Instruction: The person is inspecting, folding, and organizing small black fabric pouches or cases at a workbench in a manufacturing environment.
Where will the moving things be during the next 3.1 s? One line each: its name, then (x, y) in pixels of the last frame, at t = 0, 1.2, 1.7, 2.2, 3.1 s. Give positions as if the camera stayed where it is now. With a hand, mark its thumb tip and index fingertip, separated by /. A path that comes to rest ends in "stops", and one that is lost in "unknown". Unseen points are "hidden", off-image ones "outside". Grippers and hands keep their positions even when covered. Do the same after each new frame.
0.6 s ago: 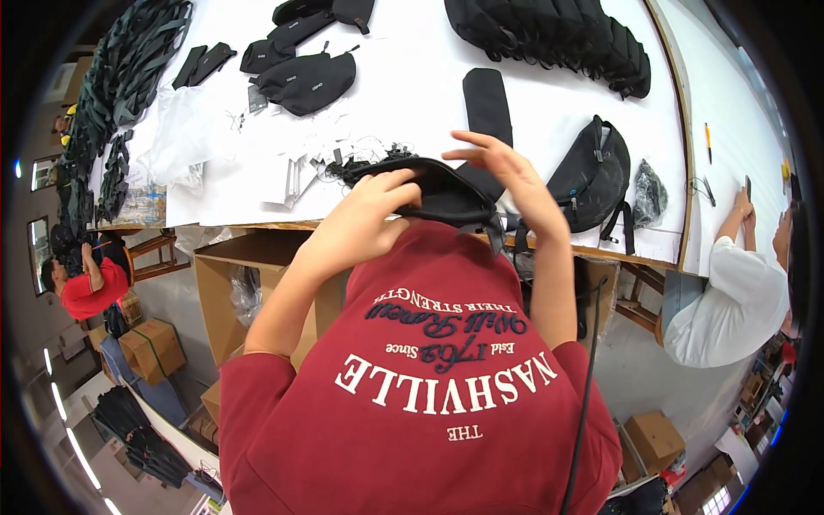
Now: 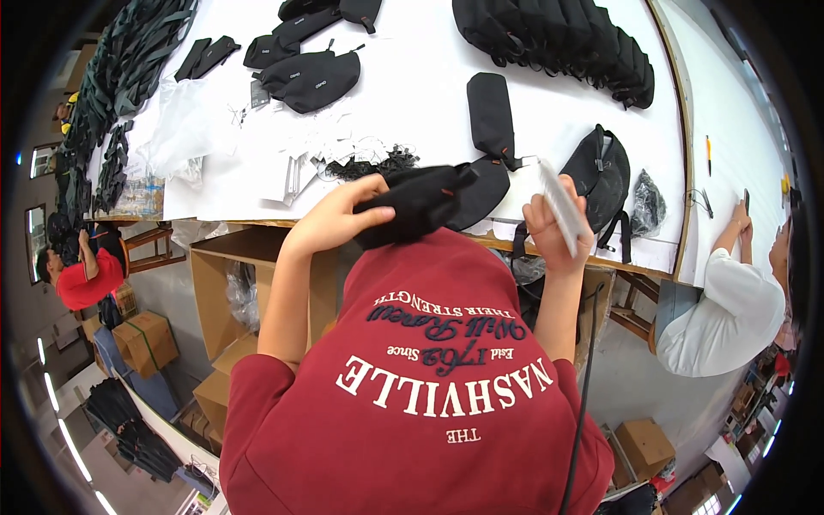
black zippered fabric pouch: (412, 206) (429, 211) (447, 218) (435, 203) (433, 153)
black rectangular card: (559, 206) (550, 136) hidden hidden hidden
left hand: (391, 216)/(384, 208) (411, 216)/(403, 208) (428, 216)/(430, 203) (338, 136)/(330, 128) (378, 133)/(355, 102)
right hand: (591, 205)/(554, 173) (564, 132)/(553, 141) (449, 195)/(458, 194) (453, 218)/(463, 202) (462, 192)/(464, 181)

